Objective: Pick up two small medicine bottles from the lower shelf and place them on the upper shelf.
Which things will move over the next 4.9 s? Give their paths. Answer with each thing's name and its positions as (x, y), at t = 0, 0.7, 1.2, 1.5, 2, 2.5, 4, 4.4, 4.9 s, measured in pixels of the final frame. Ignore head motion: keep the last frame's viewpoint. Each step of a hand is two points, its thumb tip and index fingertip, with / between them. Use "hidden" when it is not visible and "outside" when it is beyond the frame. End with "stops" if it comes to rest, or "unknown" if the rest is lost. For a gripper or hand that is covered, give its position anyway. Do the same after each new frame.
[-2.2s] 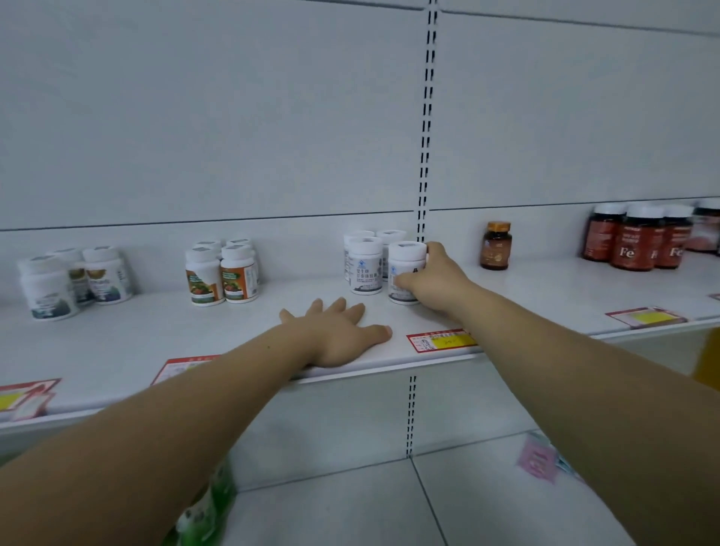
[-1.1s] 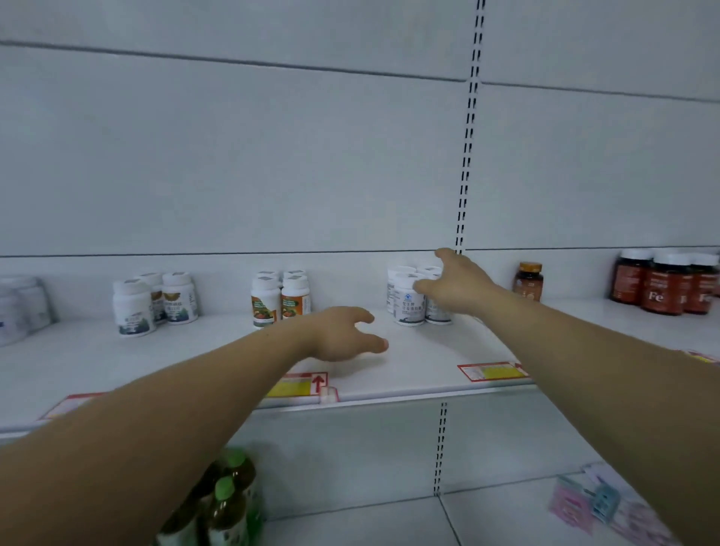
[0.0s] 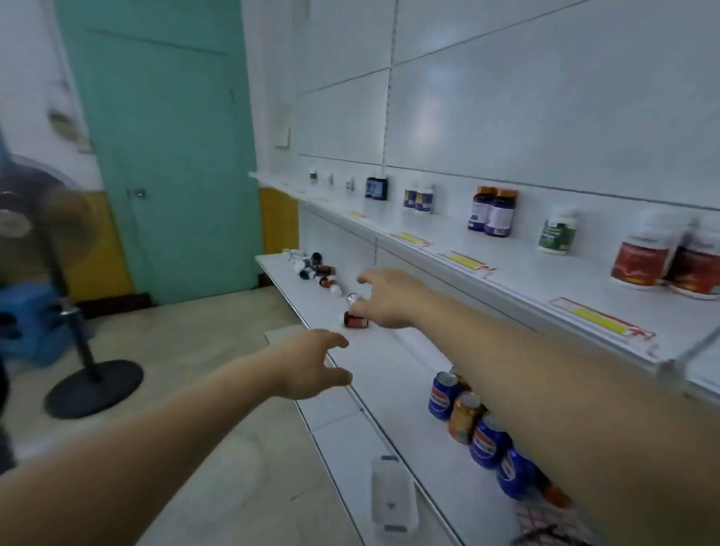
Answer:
small white bottle with green label: hidden hidden hidden hidden hidden hidden (259, 216) (233, 186) (239, 163)
small white bottle with yellow label: hidden hidden hidden hidden hidden hidden (275, 228) (247, 197) (253, 167)
left hand: (355, 372)/(350, 338) (303, 289)/(303, 279) (261, 252)/(263, 248) (267, 243)/(269, 241) (265, 236)/(269, 236) (276, 242)/(282, 242) (263, 226)/(266, 216) (238, 198)/(240, 183) (245, 173)/(246, 159)
right hand: (349, 302)/(358, 276) (307, 268)/(317, 260) (273, 238)/(284, 238) (280, 235)/(288, 235) (284, 234)/(292, 236) (289, 243)/(297, 246) (269, 230)/(278, 227) (253, 196)/(248, 192) (258, 168)/(252, 158)

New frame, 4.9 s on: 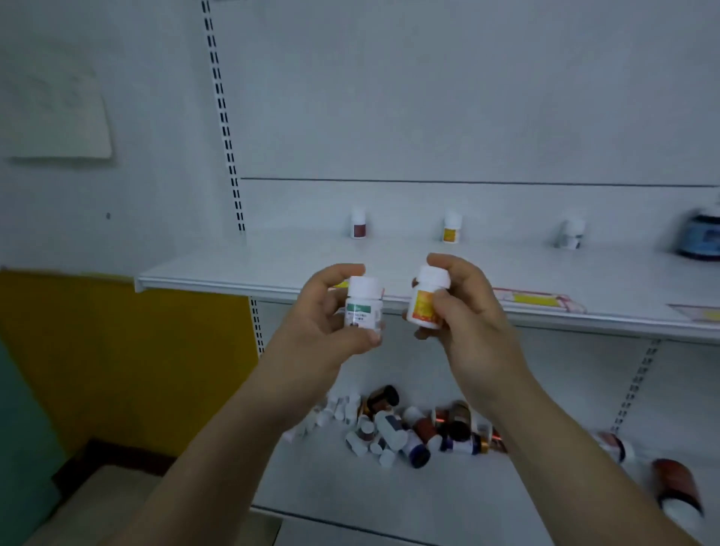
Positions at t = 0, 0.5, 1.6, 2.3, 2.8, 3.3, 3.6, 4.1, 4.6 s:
small white bottle with green label: (363, 306) (449, 255) (451, 249) (550, 249) (551, 236) stops
small white bottle with yellow label: (428, 297) (488, 239) (465, 229) stops
left hand: (375, 334)/(372, 270) (458, 270)/(455, 237) (450, 258)/(457, 234) (550, 258)/(554, 231) (552, 245)/(547, 221) (560, 244)/(546, 216) (560, 257)/(538, 240) (383, 309)/(372, 285) (222, 441)/(224, 402)
right hand: (430, 289)/(424, 259) (483, 238)/(481, 214) (471, 232)/(474, 218) (592, 269)/(602, 263) (597, 271)/(601, 257) (597, 270)/(602, 259) (587, 268)/(602, 258) (387, 280)/(408, 260) (226, 403)/(243, 353)

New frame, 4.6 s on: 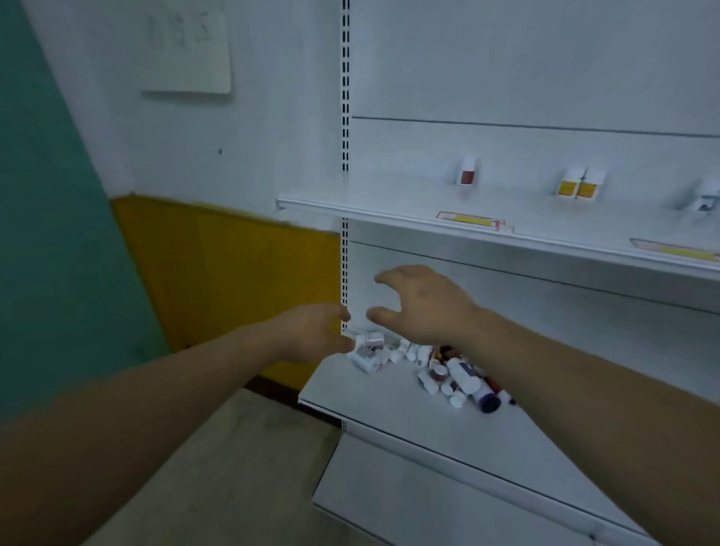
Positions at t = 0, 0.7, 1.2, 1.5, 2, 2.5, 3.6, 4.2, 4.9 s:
small white bottle with dark red label: hidden hidden hidden hidden (391, 349) (385, 346) (518, 176) (485, 181) (482, 174)
small white bottle with yellow label: hidden hidden hidden hidden (414, 355) (433, 352) (600, 182) (550, 191) (577, 181)
left hand: (357, 338)/(351, 310) (369, 366)/(357, 349) (383, 368)/(370, 349) (384, 357)/(381, 339) (388, 346)/(393, 337) (377, 338)/(380, 329) (524, 181)/(541, 153) (486, 180)/(492, 161) (477, 171)/(484, 158)
right hand: (366, 307)/(374, 270) (399, 351)/(405, 342) (386, 362)/(387, 351) (397, 368)/(395, 355) (419, 353)/(417, 348) (434, 338)/(431, 323) (589, 170)/(592, 156) (546, 188)/(551, 172) (579, 182)/(589, 170)

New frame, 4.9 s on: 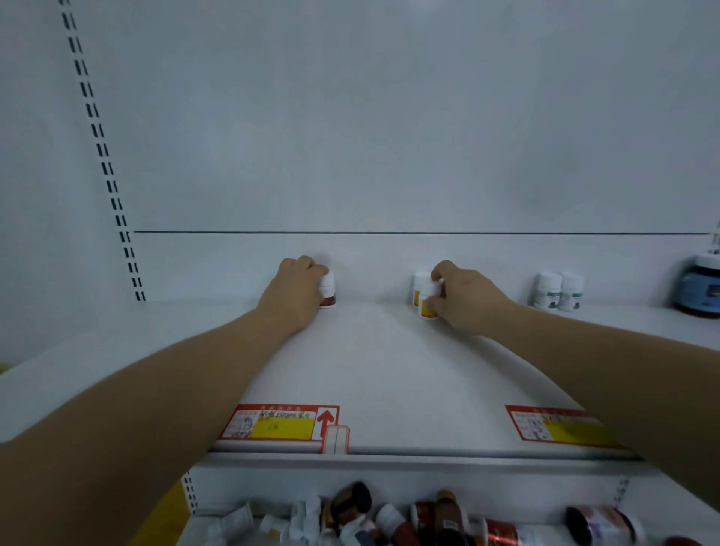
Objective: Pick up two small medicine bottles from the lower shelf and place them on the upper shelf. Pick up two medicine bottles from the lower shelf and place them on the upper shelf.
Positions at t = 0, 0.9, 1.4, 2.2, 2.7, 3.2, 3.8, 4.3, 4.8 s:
large white bottle with blue and gold label: (360, 535) (360, 535) (360, 535) (360, 535) outside outside outside outside outside
left hand: (317, 291)/(324, 271) (344, 356)/(329, 317) outside outside outside/(338, 545) outside outside unknown
right hand: (430, 298)/(438, 280) (362, 310)/(370, 269) outside/(226, 437) outside outside/(369, 532) outside outside outside outside

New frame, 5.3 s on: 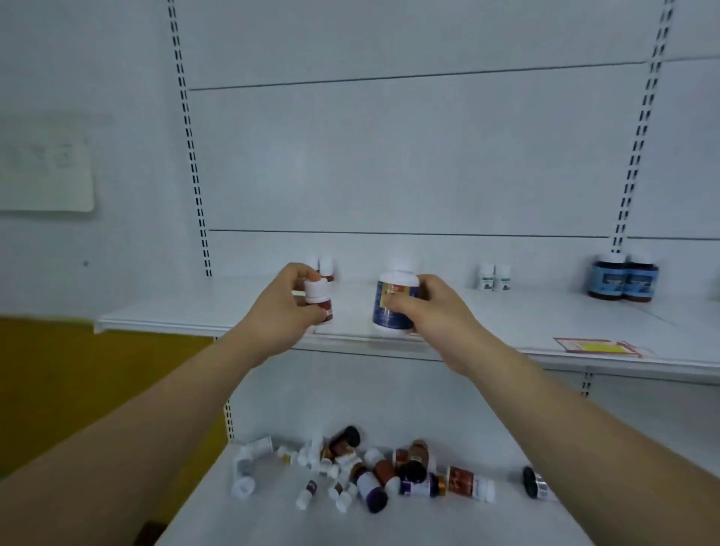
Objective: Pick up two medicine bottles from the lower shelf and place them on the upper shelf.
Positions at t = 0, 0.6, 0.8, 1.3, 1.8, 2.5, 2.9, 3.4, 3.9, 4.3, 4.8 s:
small white bottle with dark red label: (318, 299) (306, 279) (311, 276) stops
large white bottle with blue and gold label: (396, 297) (335, 285) (341, 285) (342, 284) (398, 273) outside outside outside outside outside outside
left hand: (325, 309)/(321, 279) (308, 288)/(310, 267) (310, 281)/(312, 263) (313, 278)/(309, 257) (369, 281)/(369, 261) outside outside outside outside outside outside
right hand: (382, 297)/(392, 283) (325, 284)/(338, 262) (331, 286)/(345, 263) (331, 285)/(345, 263) (389, 270)/(404, 252) outside outside outside outside outside outside

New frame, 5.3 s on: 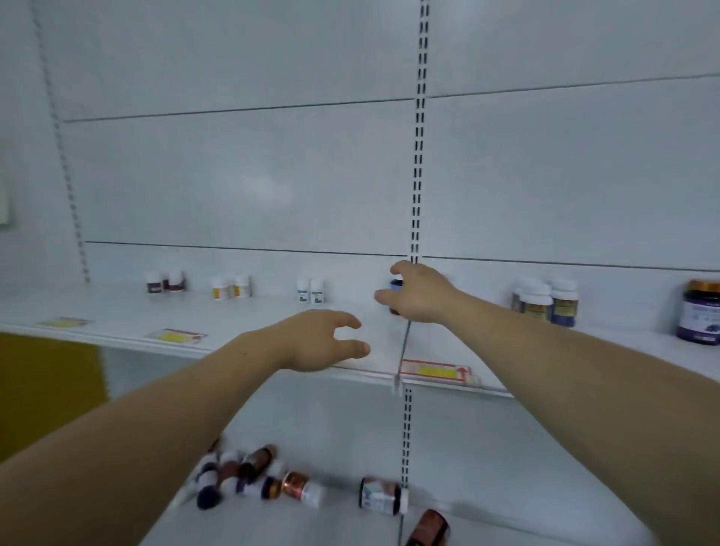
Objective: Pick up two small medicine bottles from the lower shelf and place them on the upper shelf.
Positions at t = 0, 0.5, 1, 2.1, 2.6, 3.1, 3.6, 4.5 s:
small white bottle with yellow label: (156, 449) (156, 449) (156, 449) hidden (126, 447) (13, 400) outside (149, 302)
small white bottle with dark red label: (155, 483) (155, 483) (155, 483) (152, 499) (144, 450) (70, 407) outside (179, 298)
left hand: (371, 343)/(363, 321) outside (19, 479)/(22, 463) (148, 458)/(167, 435) (119, 442)/(123, 438) (3, 396)/(21, 376) outside (145, 310)/(150, 283)
right hand: (373, 290)/(391, 265) outside/(10, 343) (88, 426)/(113, 410) (142, 500)/(150, 491) (130, 453)/(144, 438) (66, 400)/(63, 380) outside (156, 308)/(167, 274)

